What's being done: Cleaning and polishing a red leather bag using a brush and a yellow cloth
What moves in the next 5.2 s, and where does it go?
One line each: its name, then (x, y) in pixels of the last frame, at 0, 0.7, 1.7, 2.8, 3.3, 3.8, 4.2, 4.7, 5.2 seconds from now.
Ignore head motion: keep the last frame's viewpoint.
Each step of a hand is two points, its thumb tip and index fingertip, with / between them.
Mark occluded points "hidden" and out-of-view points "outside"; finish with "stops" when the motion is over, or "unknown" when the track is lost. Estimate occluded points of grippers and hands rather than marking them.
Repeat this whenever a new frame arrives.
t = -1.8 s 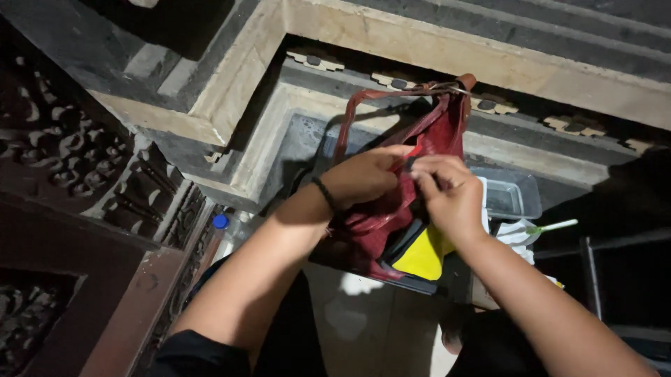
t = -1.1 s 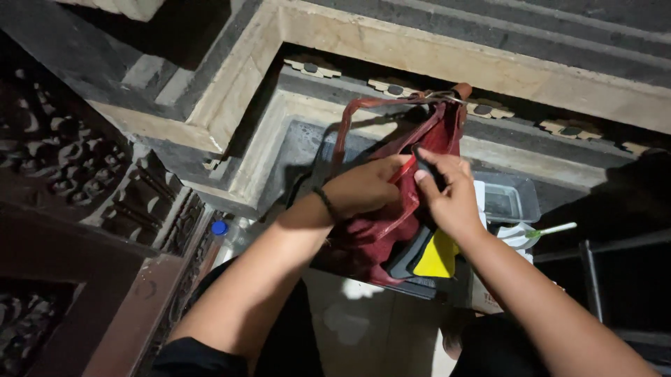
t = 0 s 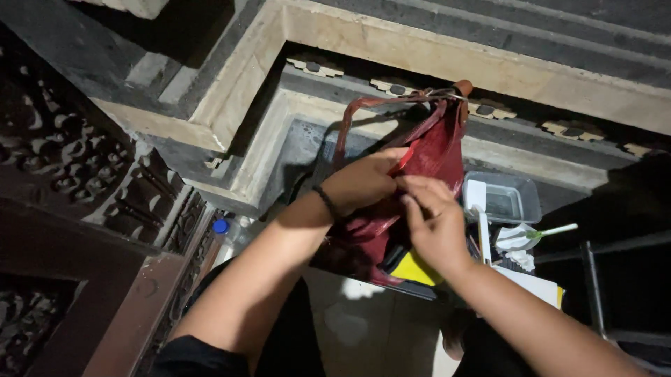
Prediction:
red leather bag: (396, 203) (403, 205) (394, 202) (391, 198) (394, 195) (389, 192) stops
yellow cloth with dark backing: (412, 264) (429, 252) (413, 257) (413, 256) (415, 255) (406, 254) (398, 249) stops
left hand: (395, 191)/(422, 162) (403, 192)/(433, 154) (399, 162)/(399, 167) (386, 160)/(392, 162) (390, 157)/(394, 158) (388, 146)/(393, 144) (389, 150)/(393, 150) (395, 153)/(397, 152) (396, 154)/(397, 157)
right hand: (402, 197)/(397, 184) (424, 178)/(425, 157) (412, 198)/(404, 182) (424, 192)/(409, 178) (422, 186)/(415, 163) (410, 199)/(402, 168) (381, 206)/(397, 161) (379, 210)/(400, 159) (382, 210)/(402, 157)

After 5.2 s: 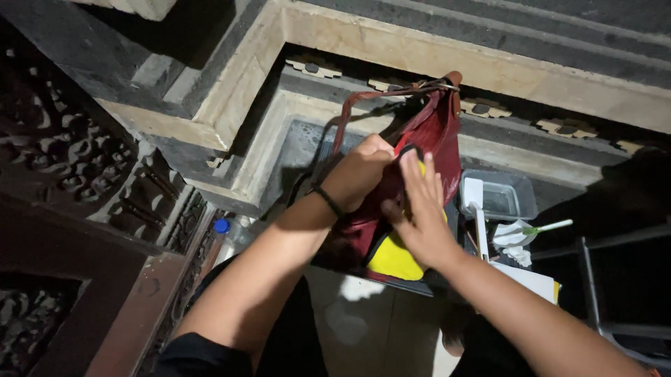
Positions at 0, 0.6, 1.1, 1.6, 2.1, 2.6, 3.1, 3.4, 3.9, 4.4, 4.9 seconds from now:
red leather bag: (389, 186) (390, 187) (391, 189) (397, 193) (390, 188) (394, 193) (397, 170) (398, 169) (400, 171) (408, 165) (404, 167)
yellow cloth with dark backing: (398, 247) (399, 245) (402, 246) (410, 244) (414, 238) (415, 237) (374, 248) (373, 250) (375, 256) stops
left hand: (396, 154)/(396, 157) (386, 148)/(387, 149) (388, 154)/(389, 154) (397, 166)/(401, 169) (369, 174)/(370, 159) (383, 179)/(370, 180) (376, 173)/(381, 175) (383, 164)/(385, 163) (386, 162)/(385, 163) (380, 156)/(385, 151) (380, 161)/(403, 151)
right hand: (382, 208)/(402, 157) (397, 218)/(408, 168) (411, 205)/(412, 165) (416, 193)/(417, 180) (430, 171)/(439, 173) (451, 182)/(452, 170) (383, 214)/(378, 188) (381, 215)/(379, 185) (374, 231)/(388, 181) (362, 230)/(375, 181) (361, 230)/(375, 181)

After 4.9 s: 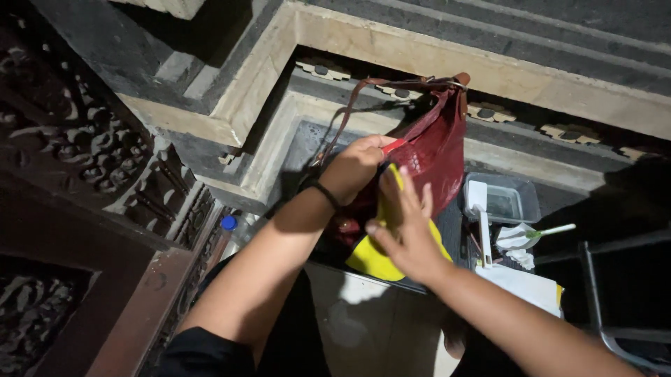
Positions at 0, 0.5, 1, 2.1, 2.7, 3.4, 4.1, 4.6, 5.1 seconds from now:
red leather bag: (410, 164) (392, 178) (398, 168) (401, 164) (403, 172) (403, 171) (407, 174) (406, 177) (403, 180)
yellow cloth with dark backing: (377, 251) (393, 243) (384, 245) (381, 245) (381, 251) (386, 245) (391, 246) (388, 249) (387, 252)
left hand: (387, 158)/(409, 148) (384, 155)/(408, 143) (378, 170)/(382, 165) (380, 163)/(381, 164) (385, 168)/(392, 171) (380, 174)/(380, 176) (386, 165)/(386, 164) (391, 166)/(385, 165) (393, 167)/(390, 167)
right hand: (367, 225)/(382, 177) (389, 208)/(399, 173) (384, 213)/(391, 182) (378, 191)/(379, 185) (378, 207)/(380, 203) (367, 207)/(372, 201) (396, 192)/(390, 187) (382, 201)/(384, 195) (375, 211)/(377, 203)

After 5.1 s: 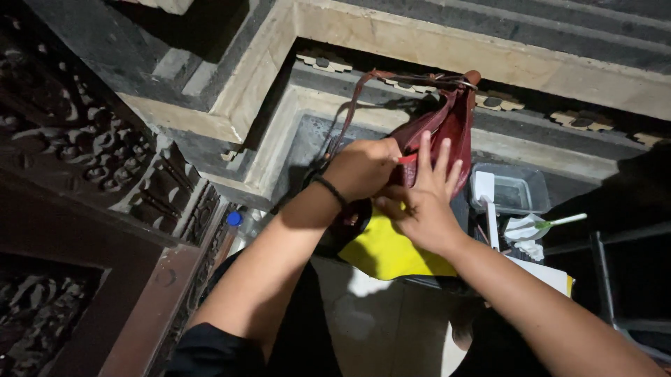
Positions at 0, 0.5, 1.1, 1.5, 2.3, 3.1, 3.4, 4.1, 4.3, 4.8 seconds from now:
red leather bag: (407, 172) (407, 164) (409, 166) (405, 166) (401, 176) (399, 173) (403, 179) (409, 181) (412, 181) (424, 170)
yellow cloth with dark backing: (390, 245) (399, 238) (404, 239) (400, 238) (401, 238) (399, 236) (414, 230) (433, 223) (434, 228) (439, 222)
left hand: (396, 158)/(393, 158) (393, 159)/(394, 161) (396, 160)/(391, 161) (394, 160)/(397, 164) (394, 160)/(394, 164) (400, 160)/(411, 160) (398, 164)/(412, 161) (395, 162)/(404, 162) (410, 165)/(406, 159) (417, 169)/(415, 160)
right hand: (377, 203)/(379, 195) (398, 190)/(407, 177) (409, 183)/(417, 176) (407, 182)/(413, 179) (418, 173)/(421, 177) (410, 174)/(415, 173) (445, 153)/(450, 153) (495, 142)/(497, 141) (454, 149)/(455, 153) (477, 147)/(479, 146)

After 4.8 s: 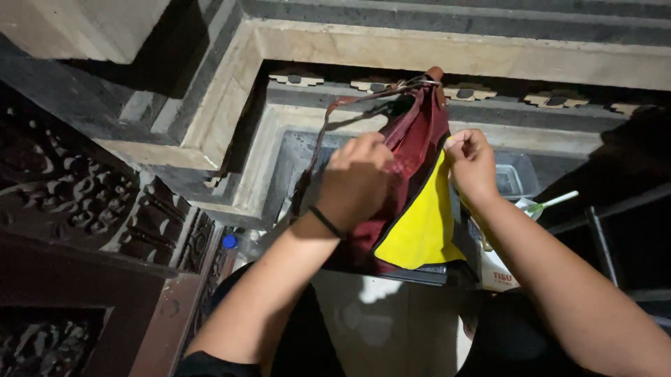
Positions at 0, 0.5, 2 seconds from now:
red leather bag: (397, 173) (397, 164) (385, 160)
yellow cloth with dark backing: (425, 220) (410, 233) (424, 227)
left hand: (390, 173)/(387, 164) (392, 189)/(388, 186) (401, 176)/(418, 136)
right hand: (450, 142)/(452, 141) (399, 176)/(410, 160) (412, 142)/(395, 138)

